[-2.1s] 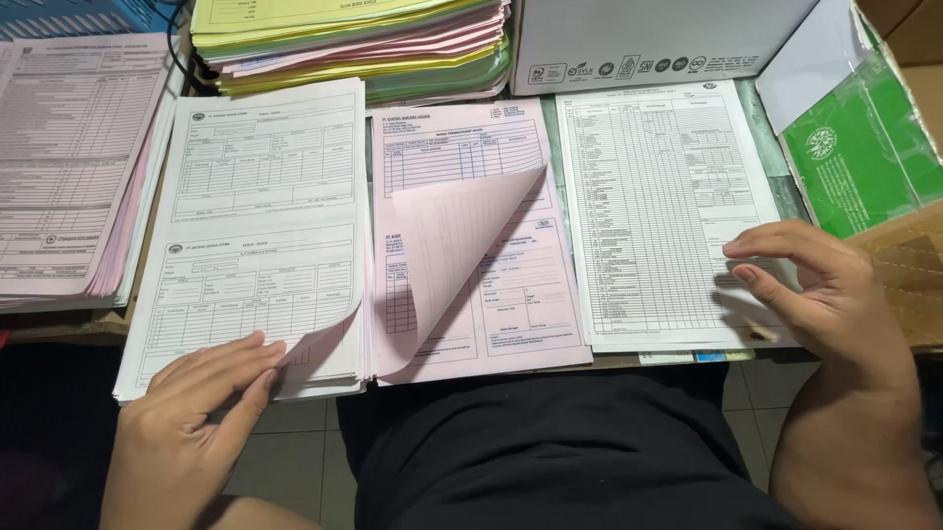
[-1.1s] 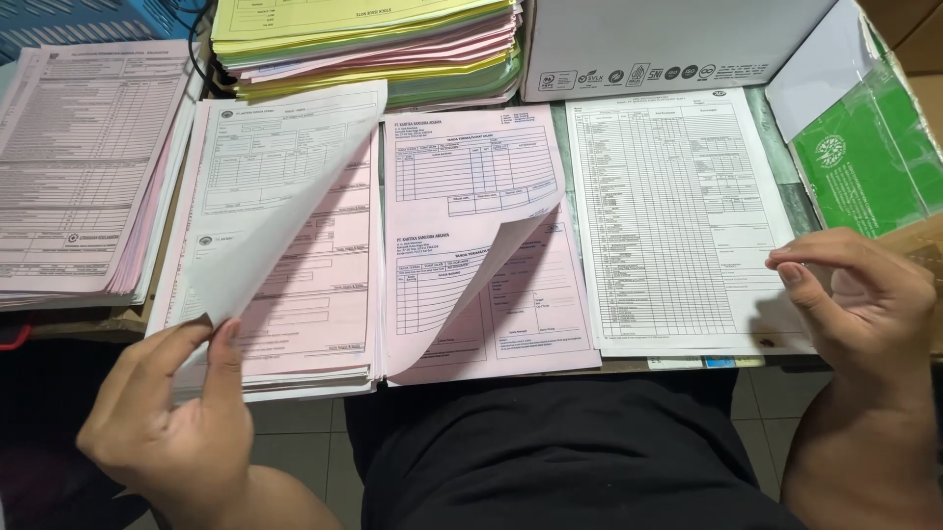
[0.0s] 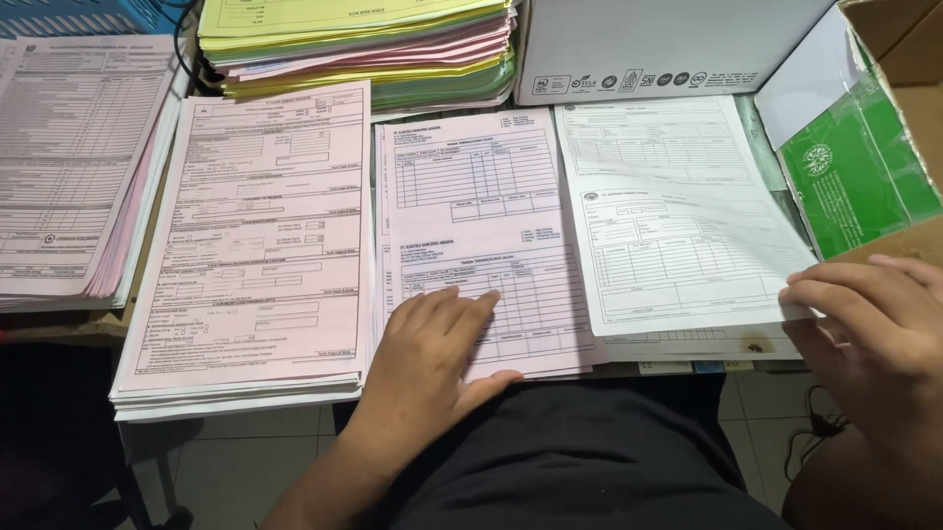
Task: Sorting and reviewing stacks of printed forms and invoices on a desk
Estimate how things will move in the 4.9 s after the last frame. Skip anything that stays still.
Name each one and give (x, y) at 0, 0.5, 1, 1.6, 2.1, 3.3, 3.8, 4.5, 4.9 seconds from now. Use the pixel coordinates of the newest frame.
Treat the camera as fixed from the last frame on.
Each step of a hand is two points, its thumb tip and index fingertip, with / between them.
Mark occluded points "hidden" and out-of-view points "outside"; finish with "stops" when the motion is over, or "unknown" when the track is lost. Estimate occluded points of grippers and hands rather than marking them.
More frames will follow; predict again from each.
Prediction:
pink form with dense black print: (258, 236) (258, 236) (258, 236) (258, 236) (258, 236) (249, 219) (492, 263) (482, 246) (480, 240)
left hand: (521, 377)/(496, 296) (528, 373)/(485, 297) (523, 359)/(471, 292) (520, 361)/(477, 284) (512, 409)/(509, 320) (172, 329)/(170, 330) (545, 364)/(561, 347) (524, 385)/(523, 335) (525, 373)/(521, 321)
right hand: (786, 288)/(792, 302) (783, 351)/(748, 305) (803, 330)/(762, 301) (843, 348)/(767, 284) (699, 320)/(661, 298) (656, 313)/(631, 288) stops

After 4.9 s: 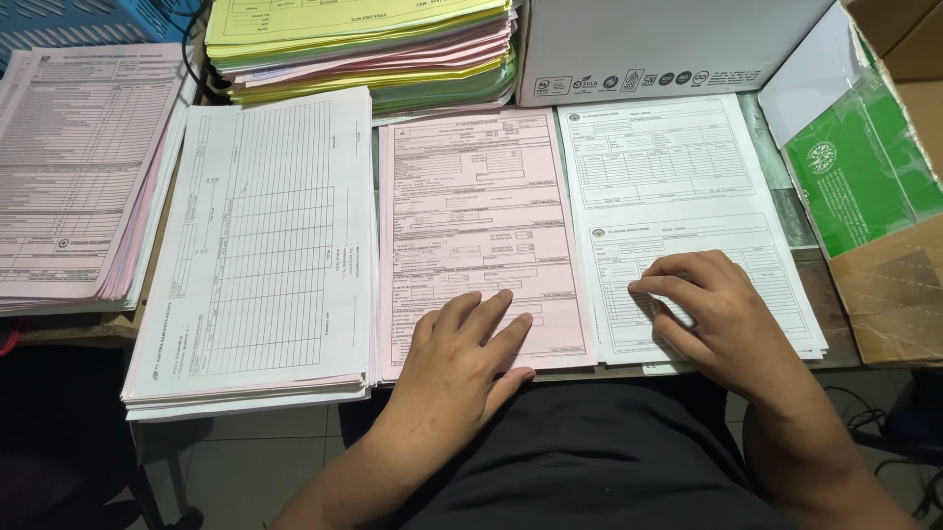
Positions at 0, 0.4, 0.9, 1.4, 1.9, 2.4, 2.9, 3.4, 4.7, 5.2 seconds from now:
white form with sideways ruled table: (264, 240) (264, 240) (264, 240) (264, 240) (266, 240) (268, 241) (502, 232) (671, 188) (675, 225) (673, 226)
left hand: (530, 372)/(525, 320) (524, 369)/(517, 318) (521, 369)/(523, 322) (340, 407)/(328, 348) (273, 360)/(276, 356) (267, 370)/(263, 356) (575, 403)/(582, 398) (520, 377)/(521, 362) (529, 372)/(520, 341) (530, 372)/(522, 341)
right hand: (658, 309)/(635, 287) (657, 310)/(633, 287) (659, 311)/(635, 287) (657, 317)/(641, 289) (682, 321)/(664, 293) (672, 330)/(644, 304) (602, 378)/(576, 351) (797, 329)/(812, 310) (727, 362)/(712, 313) (733, 361)/(718, 326)

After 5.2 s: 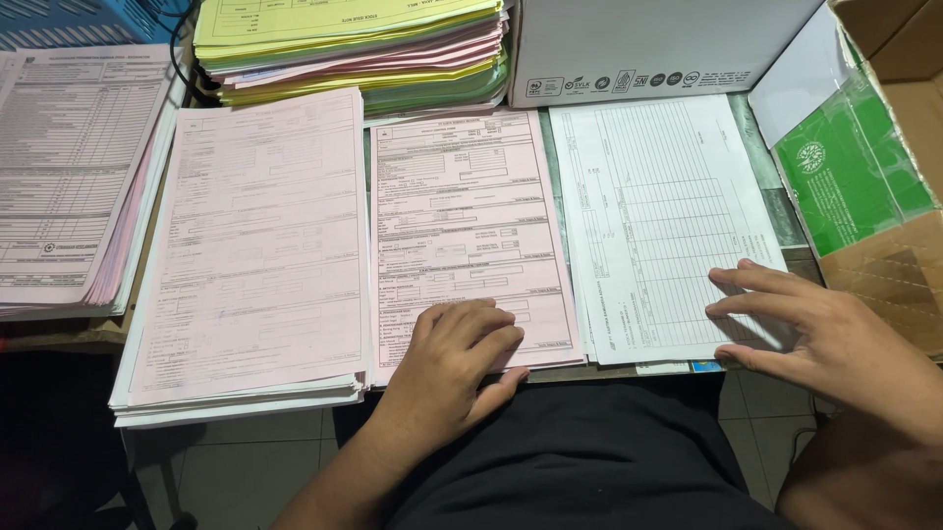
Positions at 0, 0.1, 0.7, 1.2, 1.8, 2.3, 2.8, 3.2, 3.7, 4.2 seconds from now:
pink form with faded print: (256, 243) (256, 243) (256, 243) (253, 247) (383, 237) (495, 241) (473, 238) stops
left hand: (525, 370)/(517, 340) (525, 370)/(518, 338) (307, 383)/(290, 366) (249, 410)/(257, 381) (441, 376)/(443, 370) (517, 349)/(540, 341) (482, 342)/(515, 332) (481, 354)/(505, 344) (496, 357)/(504, 344) (512, 397)/(505, 367)
right hand: (726, 357)/(711, 323) (727, 355)/(710, 322) (665, 296)/(660, 276) stops

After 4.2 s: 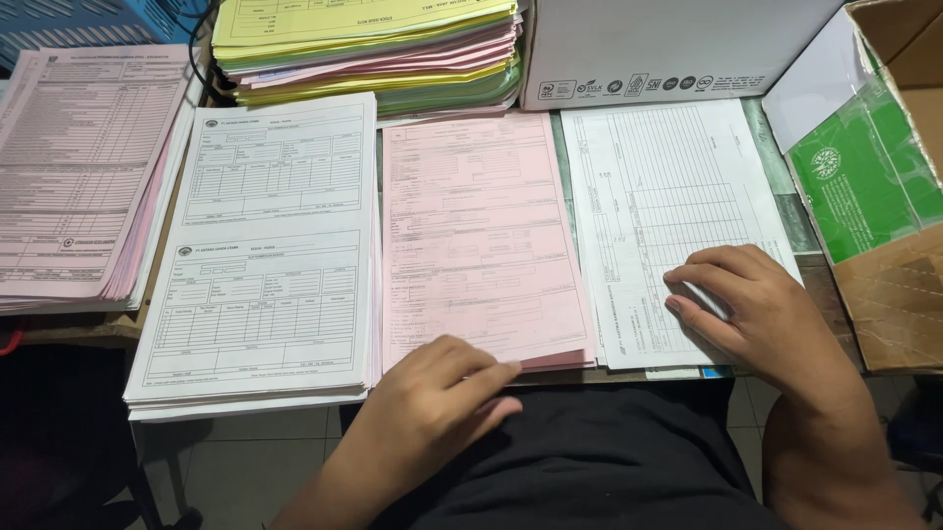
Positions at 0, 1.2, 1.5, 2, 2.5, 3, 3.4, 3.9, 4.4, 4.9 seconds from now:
white two-part form with round logos: (267, 243) (265, 243) (275, 241) (268, 239) (271, 236) (462, 243) (629, 229) (677, 222) (680, 221) (675, 233)
pink receipt form with two blue tables: hidden hidden hidden hidden (299, 328) (265, 237) stops
left hand: (520, 400)/(514, 369) (254, 351)/(253, 320) (287, 305)/(265, 278) (204, 316)/(209, 288) (218, 321)/(221, 316) (563, 418)/(568, 411) (550, 390)/(554, 371) (526, 368)/(513, 345) stops
right hand: (673, 302)/(669, 281) (688, 320)/(677, 293) (696, 316)/(688, 296) (694, 318)/(676, 300) (687, 321)/(676, 301) (654, 373)/(672, 267) (807, 311)/(732, 277) (770, 289)/(779, 238) (799, 270)/(802, 238) (772, 298)/(774, 302)

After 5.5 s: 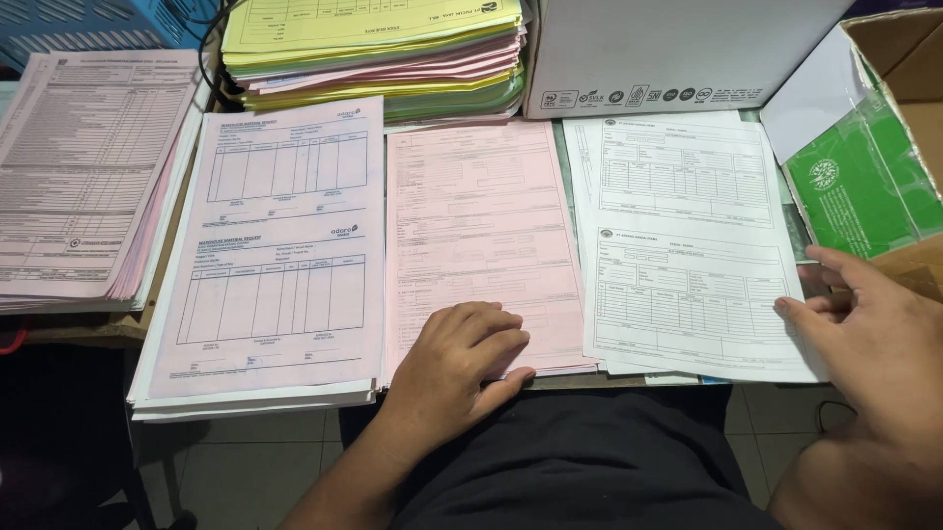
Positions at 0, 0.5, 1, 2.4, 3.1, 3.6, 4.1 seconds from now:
left hand: (532, 374)/(522, 348) (532, 374)/(521, 349) (533, 372)/(521, 350) (528, 368)/(523, 340) (524, 369)/(519, 344) (442, 494)/(440, 461) (270, 420)/(281, 389)
right hand: (783, 300)/(808, 249) (799, 283)/(805, 236) (801, 286)/(803, 244) (600, 349)/(591, 307) (595, 358)/(587, 309) (630, 356)/(616, 291) (700, 311)/(684, 277)

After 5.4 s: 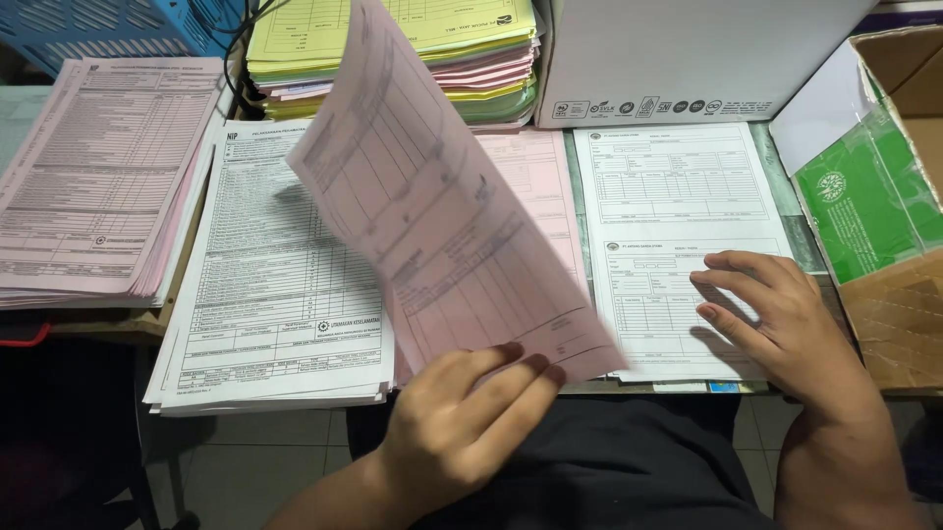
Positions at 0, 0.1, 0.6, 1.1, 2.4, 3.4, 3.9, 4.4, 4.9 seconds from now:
pink receipt form with two blue tables: (439, 236) (477, 234) (508, 253) (501, 243) stops
white checklist form: (283, 268) (283, 268) (283, 268) (283, 268) (283, 268) (283, 268) (305, 250) (492, 244) (670, 218)
left hand: (548, 381)/(552, 373) (557, 371)/(570, 372) (510, 374)/(538, 368) (521, 378)/(524, 351) (515, 371)/(522, 343) (307, 418)/(303, 365) (290, 384)/(288, 373) (562, 404)/(571, 404) (561, 362)/(567, 334)
right hand: (705, 312)/(692, 283) (706, 313)/(692, 282) (705, 312)/(692, 281) (707, 311)/(694, 281) (703, 313)/(694, 281) (746, 293)/(741, 294) (727, 322)/(717, 305) (681, 356)/(744, 343) (790, 405)/(757, 333)

